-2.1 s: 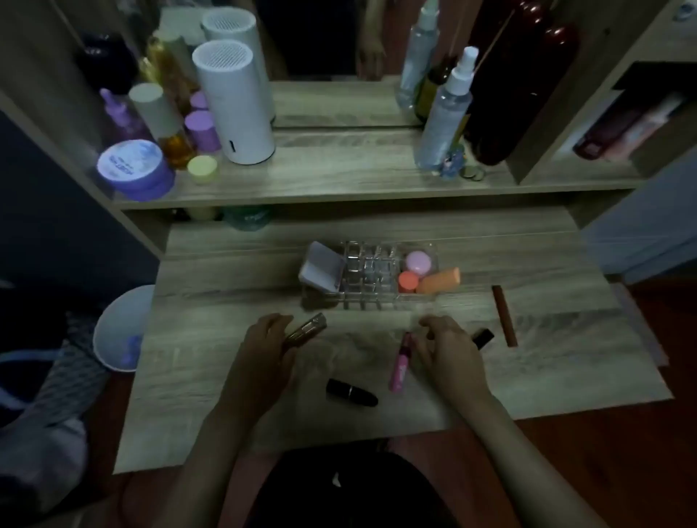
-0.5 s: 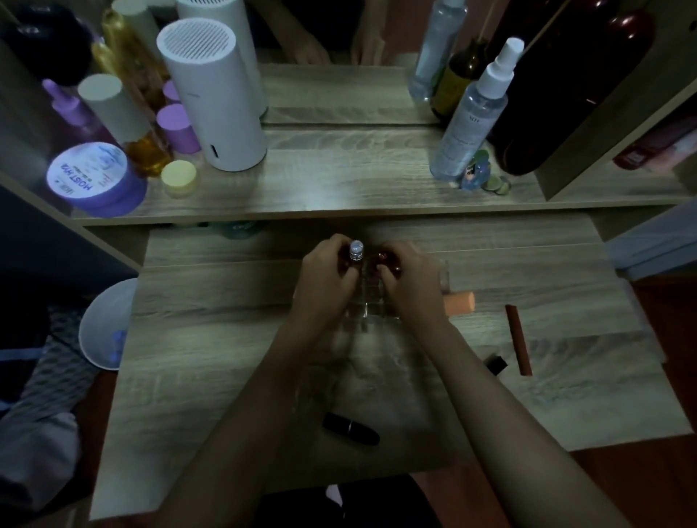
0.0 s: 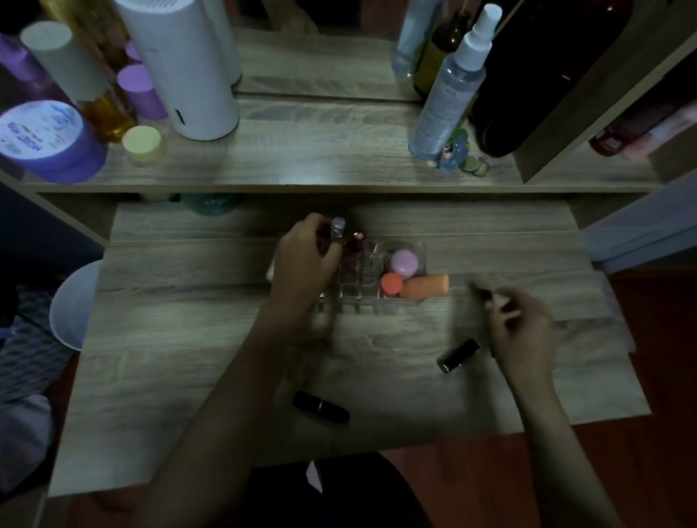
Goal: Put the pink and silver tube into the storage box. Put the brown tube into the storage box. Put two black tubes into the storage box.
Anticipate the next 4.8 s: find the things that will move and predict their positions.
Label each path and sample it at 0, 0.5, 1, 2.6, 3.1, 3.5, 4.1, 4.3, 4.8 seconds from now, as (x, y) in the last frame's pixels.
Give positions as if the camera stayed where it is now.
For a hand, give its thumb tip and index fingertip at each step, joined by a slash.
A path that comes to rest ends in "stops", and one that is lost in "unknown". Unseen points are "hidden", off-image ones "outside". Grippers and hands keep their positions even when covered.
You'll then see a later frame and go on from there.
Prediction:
slim brown tube: (487, 302) (490, 310) (517, 297) (374, 237) stops
rounded black tube: (321, 407) (321, 407) (321, 407) (307, 387) (301, 298) (317, 257) (324, 265) (327, 263) (328, 260)
square black tube with silver end: (458, 356) (458, 356) (458, 356) (458, 356) (455, 360) (437, 328) (359, 265) (354, 265) (350, 266)
left hand: (337, 236)/(330, 225) (318, 306)/(310, 276) (294, 381)/(288, 350) (322, 397)/(322, 369) (303, 310)/(302, 284) (321, 264)/(317, 241) (328, 271)/(332, 254) (329, 272)/(333, 253) (332, 267)/(331, 248)
right hand: (489, 302)/(497, 290) (491, 317)/(512, 294) (504, 299)/(512, 286) (447, 237)/(451, 206) (472, 375)/(454, 342) (454, 345)/(441, 319) (373, 265)/(364, 250) (365, 269)/(353, 253) (359, 268)/(345, 255)

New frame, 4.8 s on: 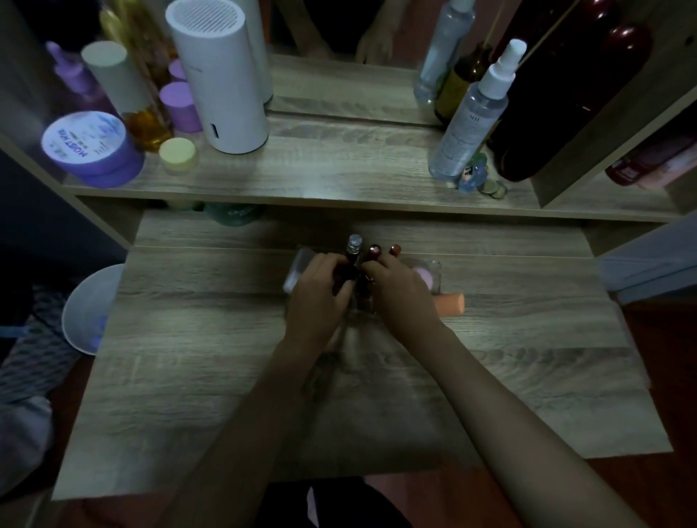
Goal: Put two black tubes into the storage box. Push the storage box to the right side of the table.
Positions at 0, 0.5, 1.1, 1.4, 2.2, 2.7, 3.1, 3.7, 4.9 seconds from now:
clear storage box: (365, 295) (365, 295) (365, 295) (365, 295) (365, 295) (365, 295) (365, 295) (371, 292) (435, 291)
left hand: (348, 281)/(348, 263) (349, 242)/(347, 227) (378, 254)/(376, 235) (378, 252)/(376, 231) (298, 294)/(296, 269) (271, 298)/(263, 270) (280, 308)/(272, 280) (287, 316)/(289, 290) (359, 303)/(363, 286)
right hand: (374, 283)/(362, 270) (402, 253)/(404, 250) (396, 254)/(392, 240) (395, 254)/(393, 237) (372, 281)/(378, 271) (406, 271)/(413, 266) (510, 305)/(476, 293) (489, 308)/(456, 296) (552, 314)/(508, 304)

